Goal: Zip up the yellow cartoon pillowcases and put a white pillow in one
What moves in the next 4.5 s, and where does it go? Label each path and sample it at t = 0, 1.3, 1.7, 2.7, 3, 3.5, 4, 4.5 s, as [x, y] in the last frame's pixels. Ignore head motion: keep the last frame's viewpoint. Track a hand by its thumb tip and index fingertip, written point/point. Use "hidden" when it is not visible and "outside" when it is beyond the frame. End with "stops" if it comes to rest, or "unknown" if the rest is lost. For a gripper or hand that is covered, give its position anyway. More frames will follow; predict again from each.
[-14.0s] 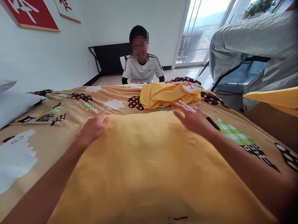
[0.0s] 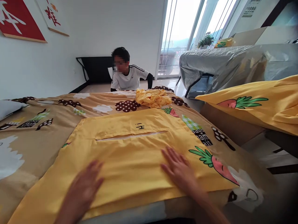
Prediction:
left hand: [111, 178]/[114, 163] [92, 180]/[101, 166] [118, 168]/[122, 156] [101, 159]/[104, 149] unknown
right hand: [163, 165]/[163, 151] [140, 174]/[139, 157] [114, 190]/[108, 188] [160, 149]/[161, 139] [160, 137]/[161, 129] [152, 118]/[153, 114] [141, 119]/[139, 114] [163, 117]/[165, 112]

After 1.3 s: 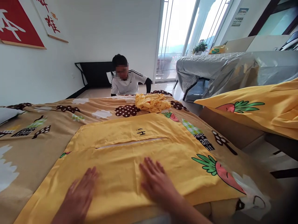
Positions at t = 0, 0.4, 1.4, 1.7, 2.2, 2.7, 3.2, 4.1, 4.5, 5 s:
left hand: [92, 192]/[101, 176] [119, 178]/[124, 164] [101, 168]/[105, 156] unknown
right hand: [143, 184]/[141, 165] [117, 203]/[110, 201] [163, 156]/[162, 144] [162, 143]/[162, 135] [153, 123]/[153, 118] [142, 124]/[139, 119] [163, 121]/[165, 117] [133, 129]/[134, 124] [159, 127]/[159, 122] [141, 144]/[139, 145]

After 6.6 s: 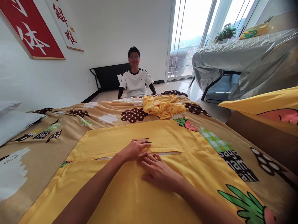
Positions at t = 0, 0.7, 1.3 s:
left hand: [147, 153]/[151, 146] [139, 153]/[150, 146] [142, 154]/[147, 142]
right hand: [143, 178]/[137, 166] [148, 164]/[147, 162] [143, 181]/[136, 175]

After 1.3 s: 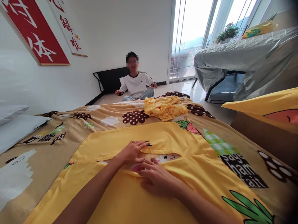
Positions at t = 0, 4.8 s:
yellow carrot-print pillowcase: [142, 174] [70, 159]
right hand: [144, 184]/[137, 178] outside

